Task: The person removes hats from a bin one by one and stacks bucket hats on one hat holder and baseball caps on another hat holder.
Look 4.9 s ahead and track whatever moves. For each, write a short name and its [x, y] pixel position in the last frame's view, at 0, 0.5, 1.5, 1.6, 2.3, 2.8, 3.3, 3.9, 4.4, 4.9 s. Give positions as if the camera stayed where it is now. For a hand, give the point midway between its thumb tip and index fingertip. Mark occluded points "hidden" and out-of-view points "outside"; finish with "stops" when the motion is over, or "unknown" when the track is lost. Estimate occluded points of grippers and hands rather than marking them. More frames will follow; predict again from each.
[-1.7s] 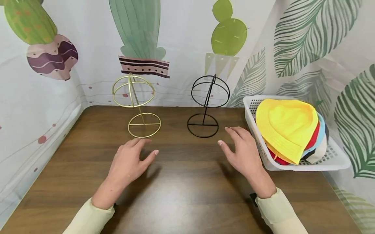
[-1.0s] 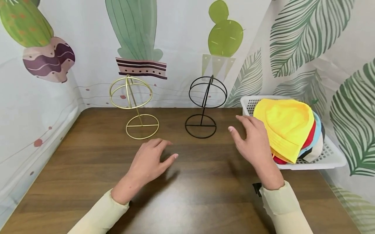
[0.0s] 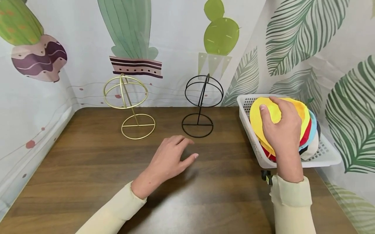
yellow bucket hat: [280, 125] [280, 125] [280, 125] [280, 125] [278, 125] [277, 124] [276, 123] stops
left hand: [191, 149] [205, 150] [235, 153] [237, 154] [252, 154] [257, 157] [260, 158] stops
right hand: [261, 101] [279, 96] [301, 94] [302, 95] [302, 102] [303, 105] [295, 111] [291, 109] stops

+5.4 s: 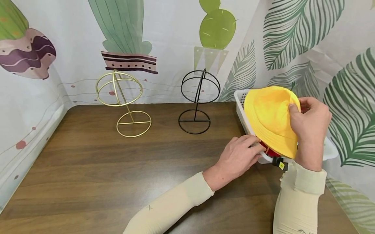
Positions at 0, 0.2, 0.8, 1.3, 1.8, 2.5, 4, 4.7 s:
yellow bucket hat: [272, 118] [273, 118] [275, 117] [276, 115] [277, 113] [277, 111] [277, 105] [273, 104]
left hand: [257, 152] [257, 152] [257, 152] [257, 152] [256, 153] [257, 153] [239, 137] [234, 128]
right hand: [291, 103] [291, 103] [293, 102] [295, 101] [296, 100] [296, 98] [302, 98] [303, 101]

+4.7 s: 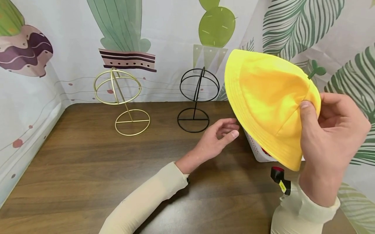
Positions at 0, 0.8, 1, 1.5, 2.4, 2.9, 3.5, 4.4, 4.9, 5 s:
yellow bucket hat: [272, 103] [253, 104] [249, 103] [245, 99] [221, 95] [209, 83] [238, 71] [242, 76] [258, 75] [257, 73]
left hand: [233, 127] [227, 125] [226, 126] [217, 120] [203, 110] [204, 117] [219, 143] [215, 138] [199, 125] [194, 121]
right hand: [302, 100] [288, 103] [284, 103] [281, 99] [272, 96] [230, 126] [220, 139] [223, 128] [241, 117] [244, 116]

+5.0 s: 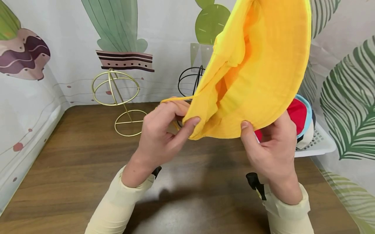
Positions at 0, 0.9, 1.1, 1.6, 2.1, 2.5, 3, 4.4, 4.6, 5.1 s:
yellow bucket hat: [253, 70] [234, 68] [224, 70] [216, 69] [212, 68] [210, 70] [209, 76] [209, 91] [205, 93] [186, 91]
left hand: [191, 120] [159, 92] [153, 87] [145, 82] [141, 82] [138, 81] [138, 80] [142, 89] [139, 88] [122, 82]
right hand: [241, 113] [264, 99] [267, 98] [270, 96] [270, 91] [268, 91] [261, 96] [255, 90] [250, 91] [230, 90]

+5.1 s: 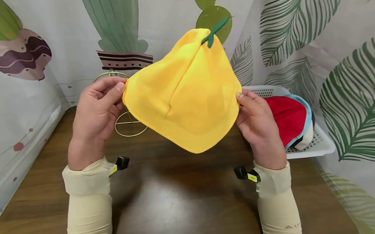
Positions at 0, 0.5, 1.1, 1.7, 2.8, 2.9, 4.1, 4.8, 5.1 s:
yellow bucket hat: [186, 92] [168, 89] [143, 83] [120, 81] [112, 83] [111, 83] [109, 86] [114, 91] [118, 94]
left hand: [123, 83] [107, 81] [83, 79] [64, 79] [63, 85] [63, 85] [64, 87] [75, 95] [82, 99]
right hand: [230, 91] [212, 90] [192, 93] [170, 93] [155, 91] [154, 92] [147, 95] [146, 99] [148, 101]

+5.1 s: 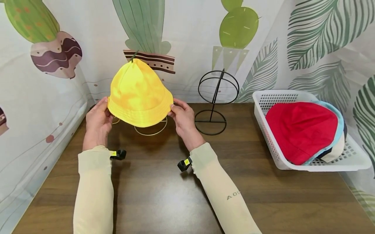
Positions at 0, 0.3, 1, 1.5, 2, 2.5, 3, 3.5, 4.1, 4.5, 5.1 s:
yellow bucket hat: [139, 94] [142, 98] stops
left hand: [106, 97] [109, 101] [112, 104] [112, 105] [103, 102] [94, 88] [94, 81] [98, 78] [110, 79] [126, 84] [150, 91]
right hand: [167, 102] [169, 105] [170, 108] [172, 108] [174, 106] [175, 104] [174, 106] [176, 111] [201, 98] [221, 91] [254, 81]

